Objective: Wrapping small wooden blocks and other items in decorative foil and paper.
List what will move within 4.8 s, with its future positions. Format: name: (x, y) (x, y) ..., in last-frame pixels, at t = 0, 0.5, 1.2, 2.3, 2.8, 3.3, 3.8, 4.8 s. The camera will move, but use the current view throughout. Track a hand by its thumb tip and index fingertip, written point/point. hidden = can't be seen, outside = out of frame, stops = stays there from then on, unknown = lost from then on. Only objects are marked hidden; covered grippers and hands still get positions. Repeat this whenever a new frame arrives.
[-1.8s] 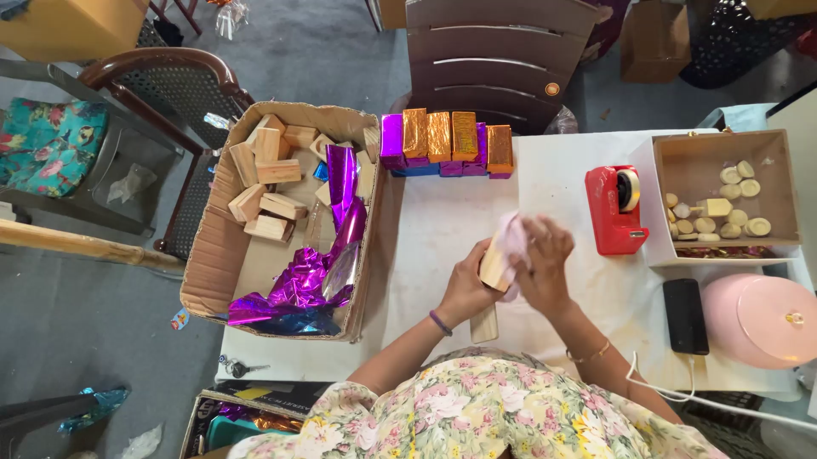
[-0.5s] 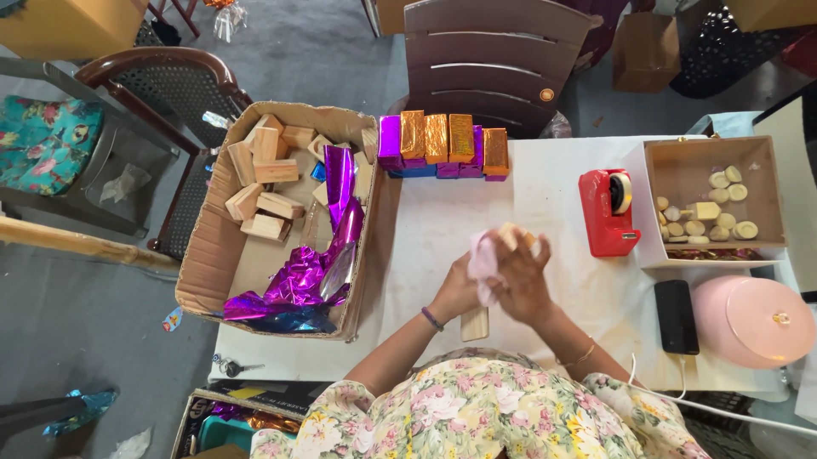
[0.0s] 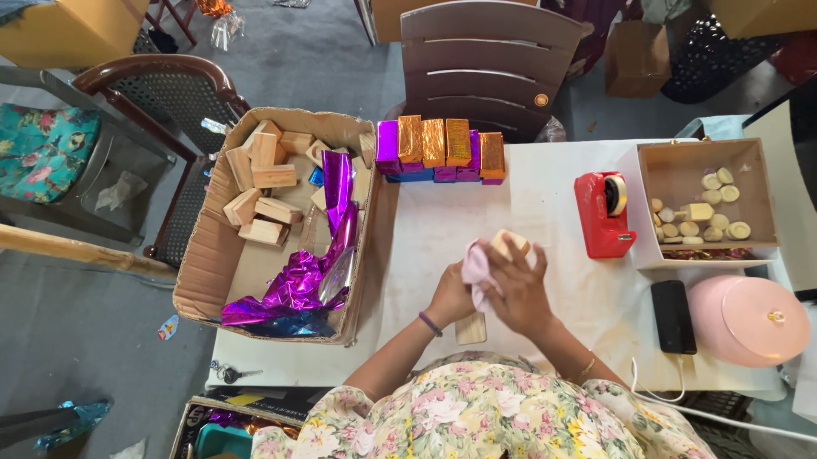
wooden box with swivel lid: (483, 287) (488, 281) (510, 244) (503, 278) (492, 272) (479, 270) (468, 270) (460, 271)
pale pink cloth: (477, 269) (507, 258) (547, 239) (543, 251) (534, 257) (518, 258) (494, 261) (484, 267)
left hand: (492, 286)/(487, 272) (481, 282)/(494, 256) (490, 284)/(480, 236) (522, 291)/(518, 277) (504, 279)/(498, 269) (497, 283)/(491, 272) (492, 282)/(485, 272) (487, 280)/(481, 268)
right hand: (483, 281)/(478, 257) (503, 266)/(517, 235) (559, 230)/(550, 218) (527, 269)/(546, 230) (523, 275)/(531, 244) (500, 280)/(515, 244) (493, 281)/(493, 255) (481, 272)/(484, 259)

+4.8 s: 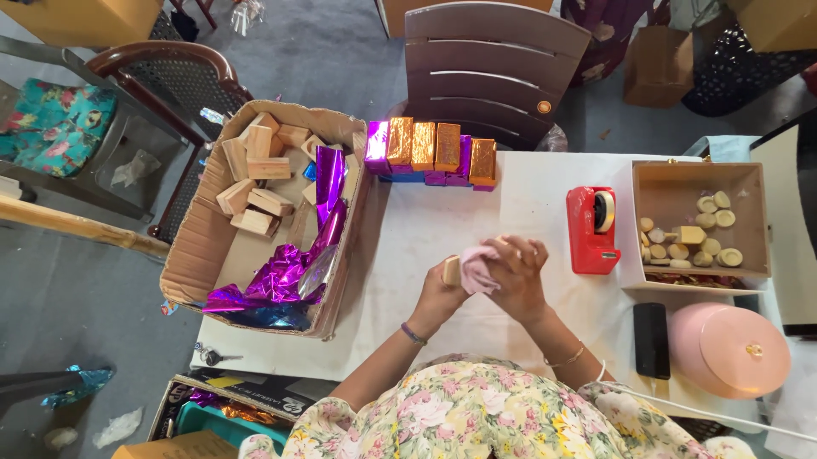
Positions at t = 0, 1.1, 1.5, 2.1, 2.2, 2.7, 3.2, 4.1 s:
wooden box with swivel lid: (454, 272) (472, 268) (476, 271) (467, 276) (464, 280) (470, 280) (461, 274) (470, 275)
pale pink cloth: (477, 269) (499, 266) (511, 259) (492, 268) (486, 276) (492, 270) (481, 272) (489, 272)
right hand: (475, 274)/(478, 262) (499, 255)/(493, 236) (513, 256)/(507, 238) (491, 272)/(488, 251) (483, 279)/(479, 255) (487, 275)/(485, 254) (481, 267)/(472, 251) (486, 275)/(482, 252)

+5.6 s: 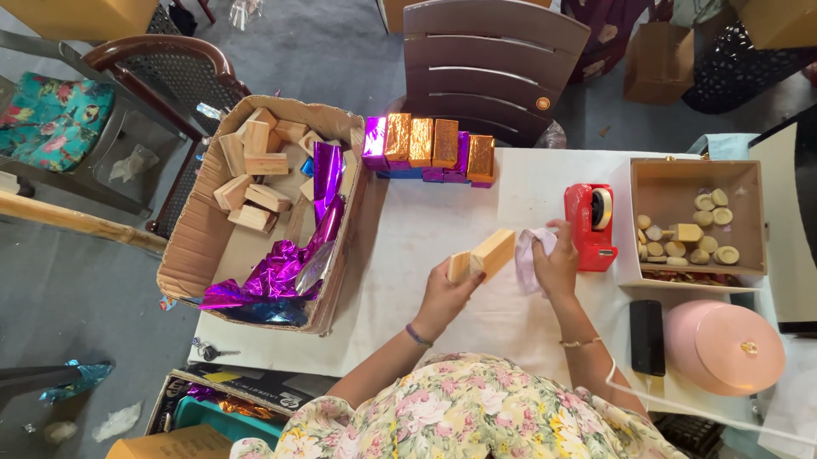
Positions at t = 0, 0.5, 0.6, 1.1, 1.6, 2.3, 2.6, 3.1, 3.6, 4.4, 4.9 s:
wooden box with swivel lid: (479, 260) (482, 268) (476, 269) (467, 275) (471, 277) (480, 272) (471, 277) (462, 251) (475, 276) stops
pale pink cloth: (532, 258) (512, 252) (503, 259) (482, 261) (487, 266) (513, 260) (488, 259) (526, 254) (503, 253) (509, 261) (504, 270)
left hand: (483, 272)/(478, 266) (495, 276)/(492, 270) (492, 274)/(491, 269) (485, 272)/(486, 269) (489, 275)/(488, 271) (489, 278)/(486, 277) (492, 276)/(488, 276) (458, 247)/(461, 250) (484, 279)/(484, 272) (473, 281)/(476, 271) (475, 274)/(482, 263)
right hand: (536, 238)/(550, 225) (519, 241)/(511, 240) (509, 255)/(496, 247) (495, 256)/(480, 248) (487, 273)/(479, 256) (517, 248)/(503, 239) (493, 267)/(477, 250) (546, 232)/(536, 226) (514, 254)/(512, 227) (504, 266)/(500, 249) (509, 260)/(504, 250)

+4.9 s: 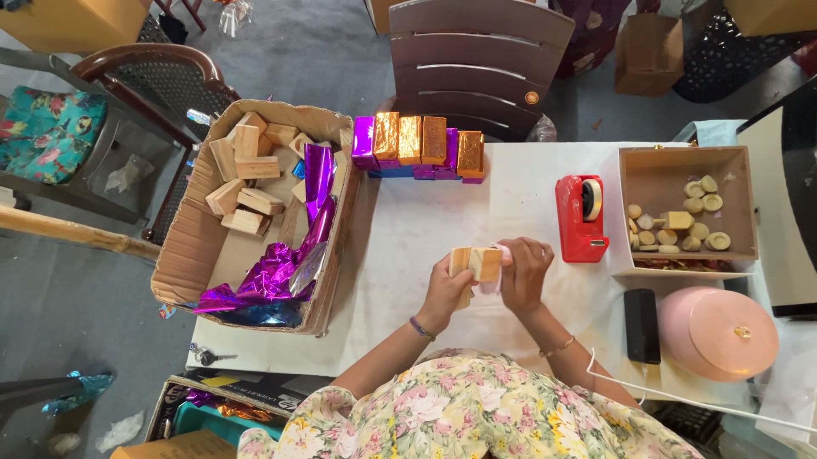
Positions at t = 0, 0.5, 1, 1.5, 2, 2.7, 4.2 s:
wooden box with swivel lid: (474, 266) (468, 269) (468, 272) (471, 277) (455, 261) (463, 236) (477, 244)
pale pink cloth: (499, 265) (495, 268) (501, 267) (502, 268) (473, 301) (473, 267) (481, 297)
left hand: (471, 270)/(477, 259) (460, 265)/(472, 259) (464, 272)/(473, 262) (464, 278)/(470, 274) (440, 235)/(448, 240) (446, 243)/(475, 249) (482, 254)/(465, 222)
right hand: (503, 255)/(499, 246) (480, 288)/(491, 246) (477, 291)/(494, 250) (482, 283)/(493, 251) (482, 283)/(472, 270) (491, 255)/(490, 239) (478, 274)/(471, 269)

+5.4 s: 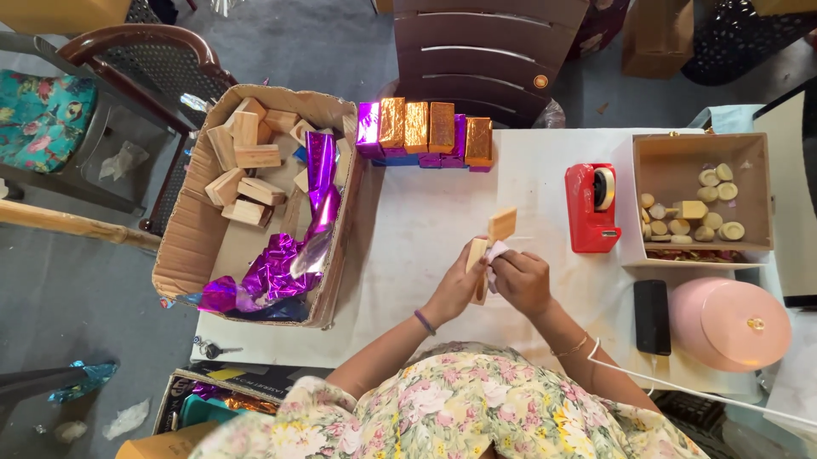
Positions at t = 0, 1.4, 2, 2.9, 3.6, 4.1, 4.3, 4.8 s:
wooden box with swivel lid: (486, 247) (482, 278) (462, 255) (475, 244) (488, 249) (454, 237) (457, 245) (446, 262)
pale pink cloth: (497, 259) (514, 235) (493, 251) (485, 281) (493, 295) (482, 269) (492, 268) (550, 263)
left hand: (483, 258)/(485, 238) (486, 287)/(491, 251) (463, 260)/(464, 226) (485, 256)/(480, 251) (498, 268)/(484, 238) (456, 247)/(452, 231) (449, 250)/(446, 245) (426, 264)/(418, 261)
right hand: (494, 267)/(490, 263) (509, 239)/(513, 234) (489, 251)/(492, 243) (476, 280)/(471, 269) (486, 267)/(477, 259) (470, 279)/(490, 235) (478, 268)/(491, 241) (544, 257)/(551, 247)

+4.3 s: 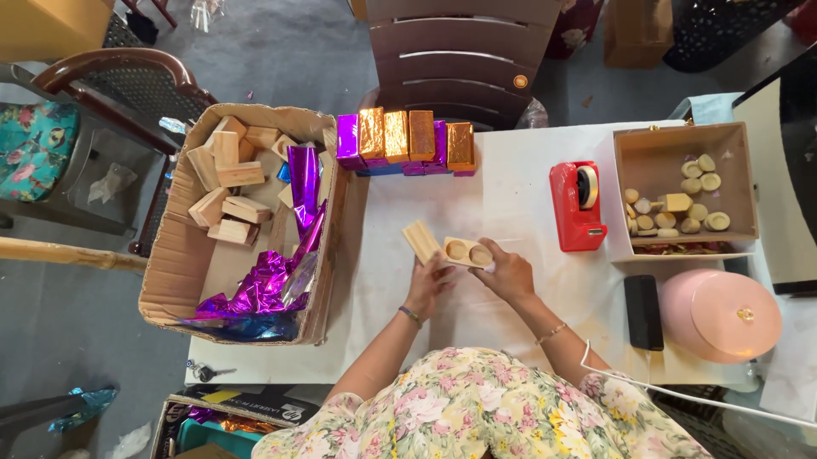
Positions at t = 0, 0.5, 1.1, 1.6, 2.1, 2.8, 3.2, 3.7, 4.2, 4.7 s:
wooden box with swivel lid: (447, 247) (438, 264) (434, 263) stops
pale pink cloth: (483, 269) (540, 260) (565, 275) stops
small round wooden cup: hidden hidden hidden hidden hidden (658, 218) (479, 254) (446, 255) stops
small round wooden cup: hidden hidden hidden hidden hidden hidden hidden hidden (493, 257) (464, 259)
left hand: (438, 253)/(436, 248) (418, 267)/(410, 265) stops
right hand: (469, 269)/(480, 241) (534, 255)/(540, 243) (639, 225)/(640, 219) (654, 221)/(665, 214) (653, 225)/(662, 222) (651, 222)/(663, 221) (484, 263)/(487, 254) (467, 254)/(464, 249) (485, 253)/(484, 251) (474, 274)/(459, 262)

